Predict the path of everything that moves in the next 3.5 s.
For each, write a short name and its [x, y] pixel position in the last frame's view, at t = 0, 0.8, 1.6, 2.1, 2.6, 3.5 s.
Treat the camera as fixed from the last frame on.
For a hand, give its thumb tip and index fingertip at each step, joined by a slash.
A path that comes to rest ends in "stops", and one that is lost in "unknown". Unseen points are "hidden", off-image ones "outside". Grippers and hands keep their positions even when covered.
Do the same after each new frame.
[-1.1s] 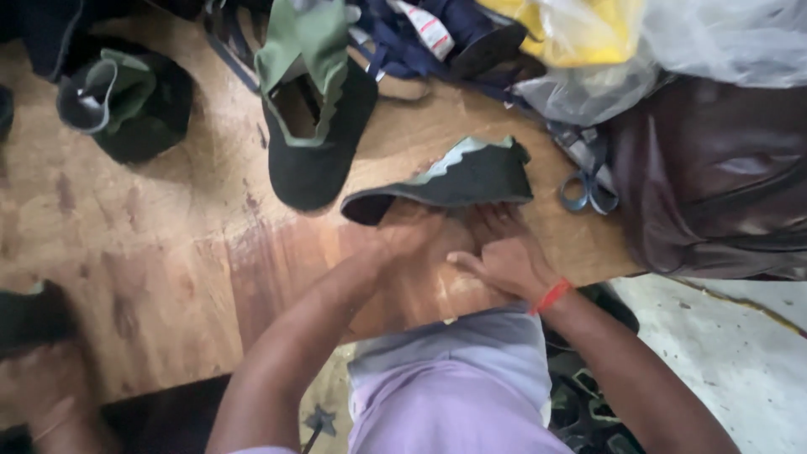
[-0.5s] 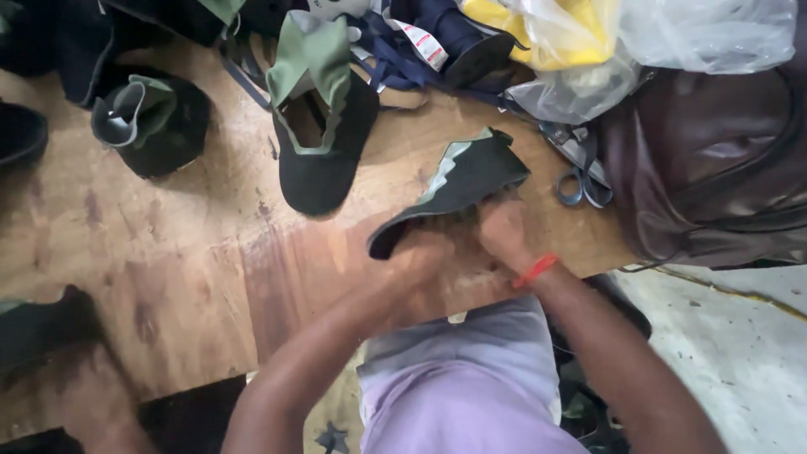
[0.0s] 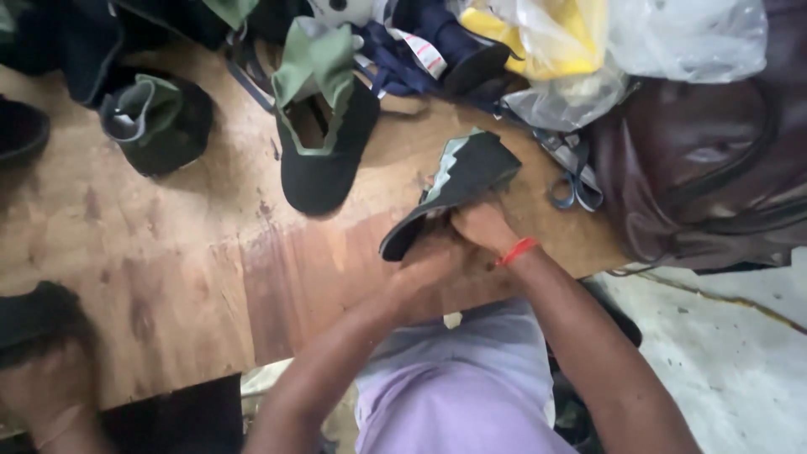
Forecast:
black and green shoe upper: [456, 184] [464, 171] [479, 179] [482, 185] [479, 179] [473, 175]
left hand: [454, 230]/[452, 207] [459, 205]/[445, 172] [437, 190]/[440, 183] [441, 214]/[434, 204] [431, 206]/[433, 190] [437, 206]/[446, 182]
right hand: [453, 202]/[443, 183] [452, 245]/[449, 229] [459, 192]/[462, 169] [477, 199]/[468, 182] [450, 198]/[458, 170] [465, 167]/[470, 166]

